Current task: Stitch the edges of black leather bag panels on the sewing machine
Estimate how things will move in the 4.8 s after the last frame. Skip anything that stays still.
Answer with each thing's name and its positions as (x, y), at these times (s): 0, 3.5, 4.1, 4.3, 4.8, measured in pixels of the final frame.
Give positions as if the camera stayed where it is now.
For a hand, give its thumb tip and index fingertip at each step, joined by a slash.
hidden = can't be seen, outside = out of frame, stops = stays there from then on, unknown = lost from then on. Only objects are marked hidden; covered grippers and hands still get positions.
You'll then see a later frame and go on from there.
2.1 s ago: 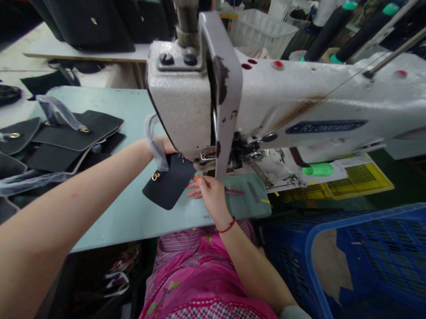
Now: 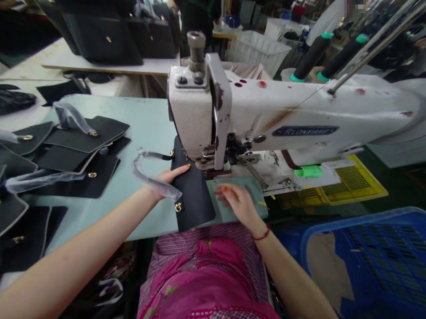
right hand: (227, 185)/(221, 188) (299, 163)/(284, 157) (214, 175)/(217, 183) (211, 174)/(215, 182) (207, 175)/(209, 185)

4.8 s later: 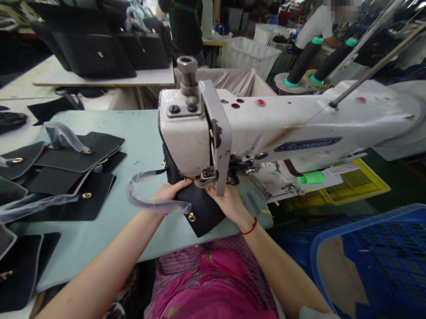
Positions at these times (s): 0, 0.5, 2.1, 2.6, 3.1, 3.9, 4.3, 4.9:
black leather panel with wrapped handle: (192, 191) (190, 188) (189, 195) (182, 190) (177, 187) (169, 182) (169, 188) (168, 196)
left hand: (193, 181)/(193, 176) (183, 153)/(188, 155) (199, 210)/(194, 229) (197, 198)/(194, 214) unknown
right hand: (207, 189)/(210, 199) (204, 194)/(207, 206) (207, 210)/(206, 222) (205, 197)/(202, 208) (206, 212)/(203, 222) (206, 216)/(204, 226) (211, 209)/(208, 214) (199, 188)/(205, 203)

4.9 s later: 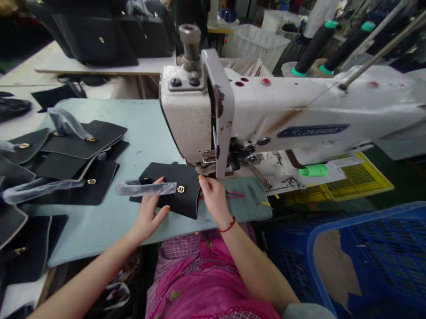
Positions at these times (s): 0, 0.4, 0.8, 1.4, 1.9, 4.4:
black leather panel with wrapped handle: (170, 184) (167, 188) (158, 205) (156, 200) (139, 192) (149, 183)
left hand: (168, 207)/(165, 185) (184, 200)/(188, 169) (192, 201)/(186, 174) (192, 196)/(185, 173) (191, 195)/(185, 172) (200, 176)/(194, 187)
right hand: (200, 177)/(206, 193) (200, 179)/(204, 194) (204, 177)/(212, 190) (206, 179)/(213, 192) (210, 199)/(208, 210) (209, 207)/(212, 217)

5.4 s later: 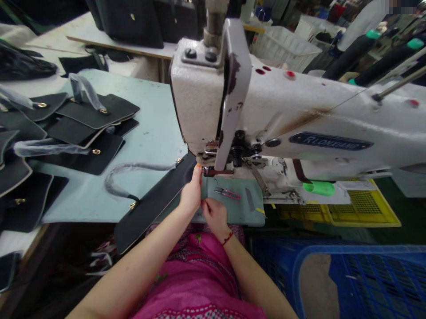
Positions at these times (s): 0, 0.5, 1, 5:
black leather panel with wrapped handle: (158, 200) (154, 198) (156, 209) (166, 147)
right hand: (204, 201)/(203, 211) (194, 167)/(189, 185) (194, 172)/(193, 187) unknown

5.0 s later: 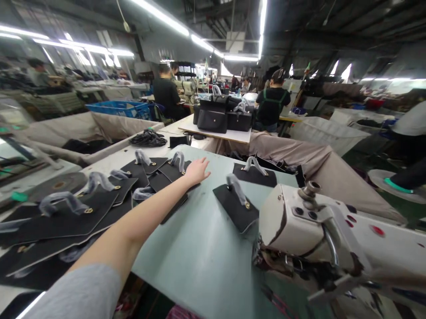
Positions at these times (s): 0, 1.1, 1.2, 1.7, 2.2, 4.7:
black leather panel with wrapped handle: (174, 171) (175, 218) (176, 228) (200, 306) (195, 272) (210, 262)
left hand: (210, 175)/(209, 164) (128, 226)/(144, 217) (132, 246)/(148, 237) (149, 297)/(169, 264) (180, 279)/(183, 256) (204, 289)/(216, 285)

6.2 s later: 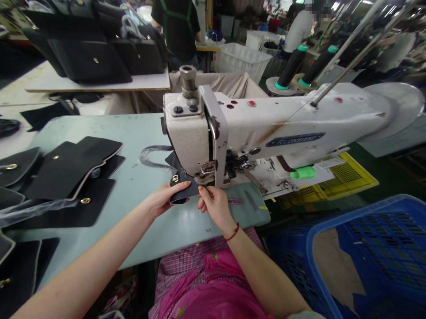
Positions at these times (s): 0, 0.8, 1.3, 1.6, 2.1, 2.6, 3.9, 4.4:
black leather panel with wrapped handle: (173, 160) (173, 160) (173, 160) (173, 160) (173, 160) (173, 160) (67, 188) hidden
black leather panel with wrapped handle: (184, 184) (181, 182) (179, 179) (175, 174) (167, 182) (169, 200) (163, 207) (163, 207)
pink thread snips: (234, 200) (234, 200) (234, 200) (234, 200) (234, 200) hidden (205, 199) (202, 194)
left hand: (189, 183)/(190, 185) (189, 183)/(189, 184) (188, 180)/(187, 181) (187, 183)/(186, 186) (190, 194)/(188, 191) (201, 198)/(201, 193) (44, 139)/(44, 139) unknown
right hand: (200, 186)/(200, 202) (199, 185)/(194, 201) (196, 183)/(189, 197) (196, 184)/(190, 198) (199, 185)/(201, 203) (207, 183)/(211, 203) (207, 203)/(207, 200) (205, 199)/(207, 200)

